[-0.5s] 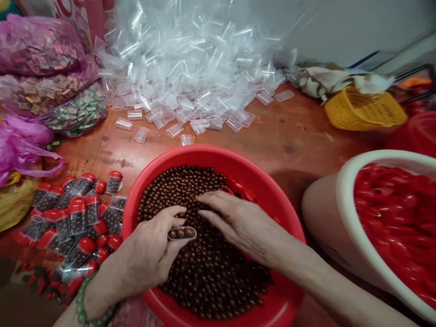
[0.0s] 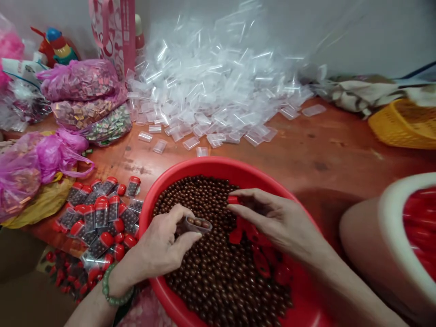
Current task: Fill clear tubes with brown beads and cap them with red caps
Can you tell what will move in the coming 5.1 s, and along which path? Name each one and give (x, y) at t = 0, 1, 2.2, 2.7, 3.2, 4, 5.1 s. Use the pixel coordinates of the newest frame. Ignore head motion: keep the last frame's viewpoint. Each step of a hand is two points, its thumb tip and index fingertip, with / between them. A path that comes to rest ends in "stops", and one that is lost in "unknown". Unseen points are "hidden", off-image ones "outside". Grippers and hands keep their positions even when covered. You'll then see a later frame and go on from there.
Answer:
clear plastic tube: (198, 224) (177, 208) (189, 210) (192, 210) (195, 212) (191, 208) (183, 217)
red plastic cap: (234, 200) (200, 216) (248, 206) (254, 199) (242, 198) (226, 196) (206, 211)
left hand: (201, 240)/(201, 233) (193, 213)/(185, 208) (198, 215)/(200, 208) (198, 215)/(206, 204) (202, 222)/(210, 211) (199, 220)/(205, 210) (200, 228)/(195, 224)
right hand: (229, 206)/(227, 199) (219, 224)/(204, 217) (244, 204)/(250, 198) (251, 195)/(240, 185) unknown

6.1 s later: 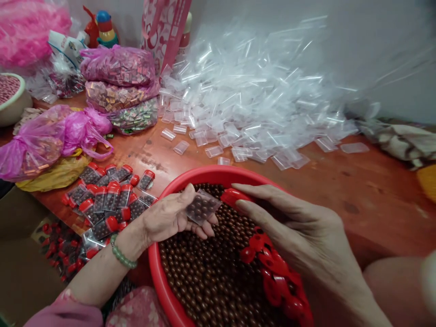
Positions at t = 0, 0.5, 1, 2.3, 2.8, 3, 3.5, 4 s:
clear plastic tube: (203, 207) (200, 207) (199, 207) (198, 203) (201, 209) (193, 210) (181, 220) hidden
red plastic cap: (235, 197) (214, 189) (212, 189) (205, 193) (206, 197) (201, 193) (181, 205) hidden
left hand: (198, 188)/(216, 209) (207, 197)/(212, 210) (208, 196)/(209, 213) (201, 195)/(208, 208) (209, 199)/(217, 212) (195, 181)/(216, 210) (181, 197)/(189, 205) (129, 166)/(127, 169)
right hand: (237, 202)/(231, 188) (211, 191)/(208, 183) (210, 191)/(211, 187) (187, 219)/(202, 181) (186, 216)/(201, 179) (185, 213)/(198, 179) (181, 221)/(181, 194) (258, 165)/(261, 149)

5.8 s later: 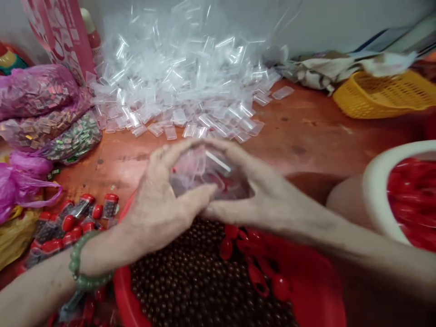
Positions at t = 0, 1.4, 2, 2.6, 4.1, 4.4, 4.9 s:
bunch of empty clear tubes: (208, 174) (206, 213) (196, 204) stops
clear plastic tube: hidden hidden hidden (185, 256) (179, 274) (181, 300) (172, 283)
red plastic cap: hidden hidden hidden hidden hidden (228, 239) (238, 270)
left hand: (212, 187)/(206, 144) (185, 217)/(201, 187) (238, 267)/(245, 265) (166, 275)/(175, 248) (192, 296)/(185, 278) (201, 320)/(190, 279) (201, 315)/(194, 276)
right hand: (197, 203)/(191, 147) (208, 214)/(195, 193) (203, 313)/(187, 270) (175, 280)/(173, 245) (236, 248)/(223, 256) (235, 243)/(223, 238) (258, 269)/(244, 252)

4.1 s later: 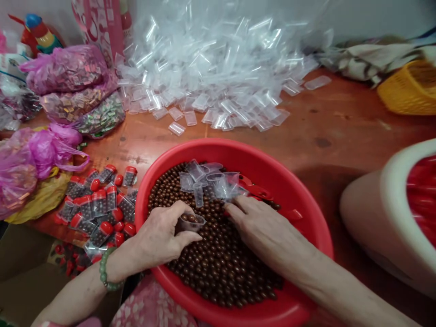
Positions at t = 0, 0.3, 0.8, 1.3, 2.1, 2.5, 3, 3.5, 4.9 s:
clear plastic tube: (191, 222) (193, 231) (189, 216) (181, 209) (189, 207) (194, 216) (199, 219) (191, 214) (173, 205)
red plastic cap: hidden (237, 200) (245, 206) (207, 213) (226, 192) (218, 194) (222, 187) (217, 190) (185, 190)
left hand: (201, 237)/(196, 225) (209, 243)/(202, 219) (212, 228)/(206, 216) (203, 219)/(197, 212) (202, 220)/(202, 213) (201, 220)/(208, 214) (201, 217)/(209, 211) (201, 217)/(205, 211) (181, 205)/(184, 216)
right hand: (243, 212)/(229, 219) (243, 202)/(233, 200) (262, 202)/(252, 195) (213, 221)/(201, 208) (222, 198)/(215, 176) (214, 199)/(206, 181) (217, 193)/(213, 174) (213, 197)/(208, 178) (181, 195)/(178, 184)

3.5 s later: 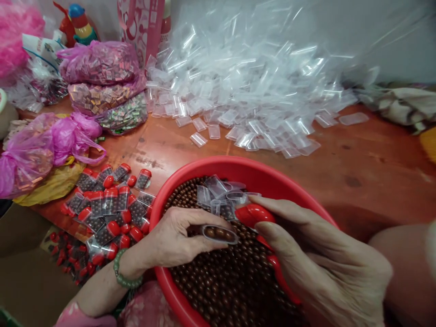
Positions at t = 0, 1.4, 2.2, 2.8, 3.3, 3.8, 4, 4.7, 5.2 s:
clear plastic tube: (217, 234) (204, 220) (201, 227) (148, 250) (114, 195) stops
red plastic cap: (254, 215) (215, 205) (209, 209) (151, 243) (116, 182) stops
clear plastic tube: hidden hidden hidden hidden hidden (202, 197) (201, 198) (196, 209) (201, 225)
left hand: (231, 241)/(235, 234) (215, 225)/(209, 234) (191, 187)/(214, 231) (146, 225)/(157, 249) (148, 206)/(152, 192) (182, 208)/(188, 201) (183, 207)/(188, 202) (185, 209)/(188, 205) (188, 250)/(199, 245)
right hand: (251, 223)/(252, 201) (208, 211)/(204, 198) (187, 228)/(190, 197) (185, 245)/(176, 215) (214, 195)/(207, 194) (198, 203)/(201, 192) (195, 205)/(200, 190) (199, 215)/(194, 202) (194, 257)/(194, 238)

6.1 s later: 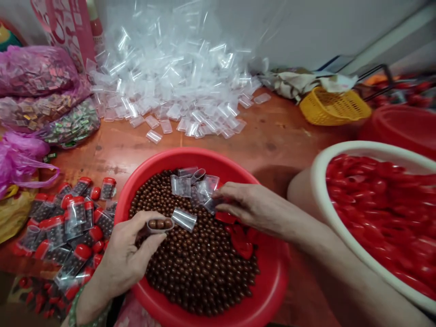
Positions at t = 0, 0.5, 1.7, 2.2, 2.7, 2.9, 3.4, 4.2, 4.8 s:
clear plastic tube: (159, 225) (154, 220) (181, 251) (175, 250) (166, 248) (168, 252) (162, 250) (150, 237) (159, 238)
red plastic cap: hidden (233, 210) (211, 227) (184, 241) (194, 230) (171, 245) (195, 244) (179, 237) (176, 222)
left hand: (162, 237)/(171, 228) (159, 230)/(166, 219) (197, 268)/(193, 246) (195, 274)/(189, 249) (185, 264)/(185, 245) (187, 268)/(185, 247) (180, 264)/(182, 245) (175, 242)/(165, 231) (179, 245)/(174, 234)
right hand: (218, 203)/(213, 204) (234, 212)/(231, 213) (215, 230)/(208, 220) (198, 248)/(189, 249) (208, 241)/(198, 237) (187, 249)/(174, 255) (208, 253)/(200, 246) (179, 238)/(181, 223) (177, 226)/(169, 209)

